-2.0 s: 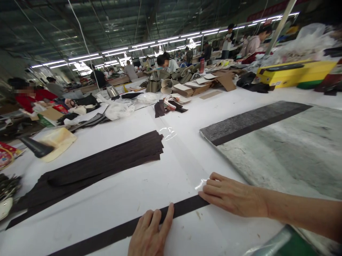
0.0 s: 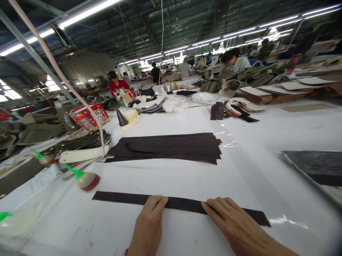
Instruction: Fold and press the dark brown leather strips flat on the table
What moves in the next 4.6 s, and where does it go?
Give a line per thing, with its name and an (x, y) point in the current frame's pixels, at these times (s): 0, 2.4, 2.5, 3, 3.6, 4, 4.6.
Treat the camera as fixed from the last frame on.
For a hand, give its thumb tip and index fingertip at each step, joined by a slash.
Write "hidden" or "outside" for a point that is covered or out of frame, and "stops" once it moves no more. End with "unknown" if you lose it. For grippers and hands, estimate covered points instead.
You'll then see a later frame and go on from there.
dark brown leather strip: (181, 204) (172, 170) (168, 155) (164, 153) (164, 153) hidden hidden
left hand: (159, 207)/(169, 198) (128, 175)/(131, 173) (130, 157)/(133, 157) (131, 145)/(128, 142) unknown

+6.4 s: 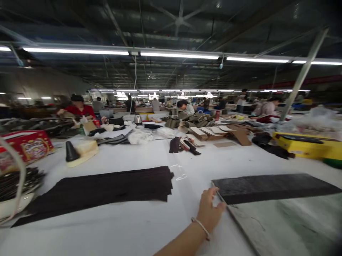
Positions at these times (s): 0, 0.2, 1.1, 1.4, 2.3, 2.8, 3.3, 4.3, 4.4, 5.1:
dark brown leather strip: hidden (231, 234) outside outside outside outside outside outside outside outside
left hand: (223, 205)/(218, 189) (217, 227)/(209, 204) outside outside outside outside outside outside outside outside

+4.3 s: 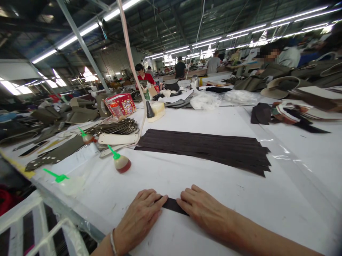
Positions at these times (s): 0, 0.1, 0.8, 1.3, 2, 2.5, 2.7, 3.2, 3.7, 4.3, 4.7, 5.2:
dark brown leather strip: (222, 224) (223, 225) (236, 226) (241, 223) (248, 231) (261, 237) (262, 237) (262, 238) (264, 240) (256, 237) (250, 237) (249, 235)
left hand: (158, 209)/(170, 196) (162, 212)/(173, 196) (155, 206)/(169, 198) (175, 211)/(187, 200) (172, 217)/(199, 205) (205, 216)/(220, 206) (219, 228)/(233, 217) (213, 231)/(239, 219) (211, 232)/(245, 222) (199, 221)/(231, 220) (214, 227)/(234, 220) (213, 227)/(238, 219)
right hand: (187, 207)/(181, 209) (188, 208)/(182, 208) (204, 213)/(199, 215) (199, 212)/(193, 212) (239, 227)/(232, 229) (245, 224)/(239, 229) (249, 229)/(246, 232) (287, 243)/(278, 248) (300, 250)/(288, 249) (311, 255)/(297, 254) (280, 250)/(269, 249) outside/(286, 255)

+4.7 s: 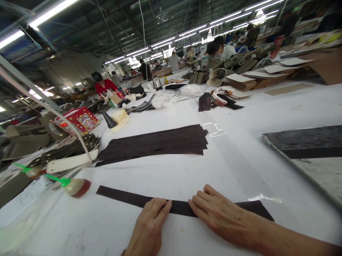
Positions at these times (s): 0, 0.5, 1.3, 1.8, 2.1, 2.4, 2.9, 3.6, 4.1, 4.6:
dark brown leather strip: (183, 208) (182, 208) (175, 207) (170, 206) (168, 206) (167, 206) (167, 205) (163, 205) (174, 209) (179, 211)
left hand: (156, 213)/(172, 200) (158, 214)/(176, 198) (186, 217)/(203, 204) (188, 217)/(209, 203) (188, 215)/(209, 205) (210, 229)/(220, 217) (190, 220)/(209, 206) (196, 218)/(221, 207) (210, 221)/(225, 212) (218, 221)/(245, 212)
right hand: (200, 209)/(195, 212) (214, 210)/(205, 210) (221, 212)/(219, 215) (236, 216)/(233, 219) (245, 217)/(240, 221) (237, 213)/(238, 218) (244, 210)/(241, 222) (255, 222)/(240, 216) (279, 228)/(259, 219) (306, 237)/(274, 221)

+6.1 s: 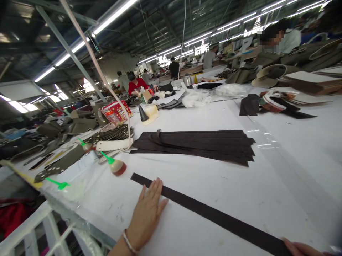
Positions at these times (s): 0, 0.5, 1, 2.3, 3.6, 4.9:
dark brown leather strip: (206, 211) (192, 202) (190, 151) (186, 152) hidden hidden
dark brown leather strip: (190, 147) (190, 147) (190, 147) (190, 147) (208, 121) (185, 151)
left hand: (163, 199)/(163, 182) (138, 177)/(137, 173) (150, 139)/(149, 140) (146, 142)/(143, 139) (188, 134)/(189, 132) (141, 151)/(148, 148)

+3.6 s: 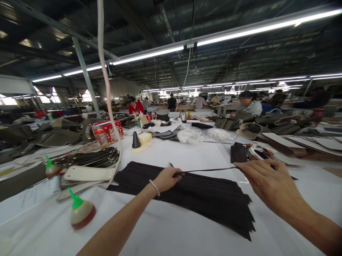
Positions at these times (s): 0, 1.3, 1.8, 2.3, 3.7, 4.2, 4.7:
dark brown leather strip: (206, 170) (176, 198) hidden hidden hidden hidden hidden
left hand: (184, 179)/(184, 176) (123, 190)/(133, 186) unknown
right hand: (246, 173)/(234, 167) (228, 220)/(220, 205) outside/(328, 252) outside unknown

